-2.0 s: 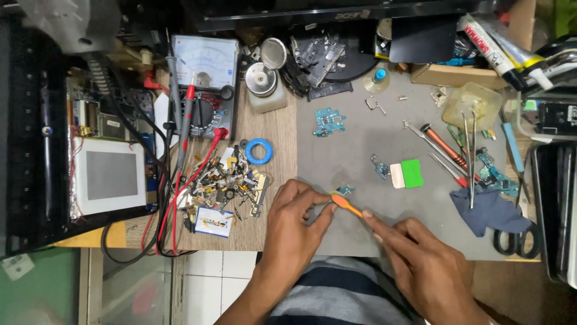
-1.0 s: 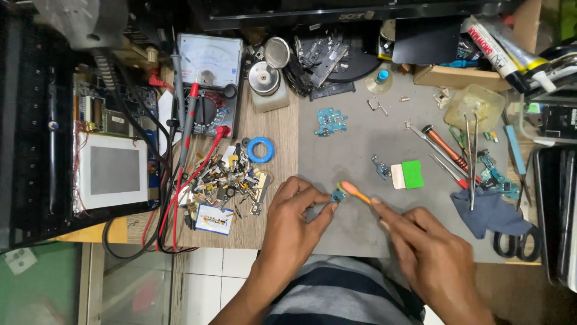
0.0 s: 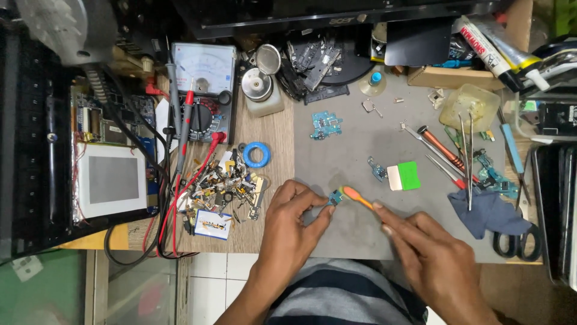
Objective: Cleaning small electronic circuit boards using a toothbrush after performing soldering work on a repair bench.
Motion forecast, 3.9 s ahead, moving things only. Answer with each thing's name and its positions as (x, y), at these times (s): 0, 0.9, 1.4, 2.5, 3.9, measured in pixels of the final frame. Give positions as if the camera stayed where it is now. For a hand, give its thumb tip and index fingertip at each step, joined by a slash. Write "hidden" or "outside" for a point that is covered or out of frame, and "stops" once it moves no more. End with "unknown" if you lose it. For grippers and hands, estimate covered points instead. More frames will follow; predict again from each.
orange toothbrush: (366, 203) (370, 206) (372, 199) (349, 203) (359, 203)
right hand: (390, 232)/(380, 201) (398, 234)/(382, 205) (399, 227)/(385, 199) (375, 233)/(360, 200) (384, 232)/(372, 201)

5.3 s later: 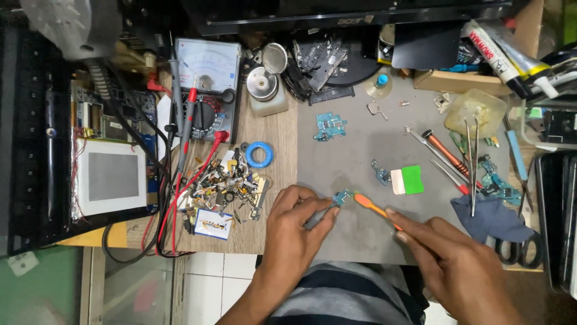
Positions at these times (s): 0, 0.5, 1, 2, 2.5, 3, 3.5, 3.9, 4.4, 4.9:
orange toothbrush: (378, 210) (360, 209) (351, 207) (369, 217) (374, 216) (366, 203) (366, 198) (372, 213) (359, 215) (354, 206)
right hand: (406, 241)/(391, 205) (386, 242)/(371, 206) (377, 237)/(362, 205) (396, 246)/(381, 211) (401, 245)/(388, 214) (391, 233)/(377, 201) (391, 226)/(377, 195) (398, 242)/(383, 207) (383, 245)/(372, 212) (381, 236)/(366, 205)

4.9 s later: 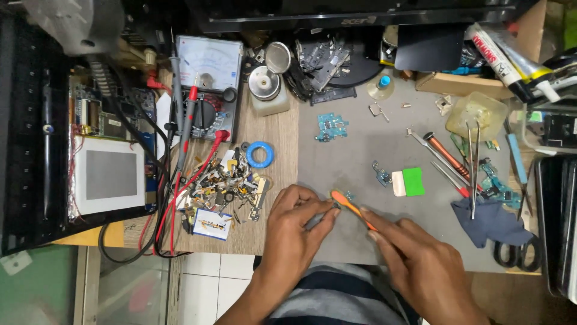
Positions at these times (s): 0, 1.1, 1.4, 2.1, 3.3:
orange toothbrush: (353, 209) (366, 210) (372, 218) (362, 203) (363, 222)
right hand: (380, 239)/(365, 208) (392, 241)/(379, 208) (399, 248)/(384, 216) (386, 231)/(373, 199) (390, 254)/(376, 219)

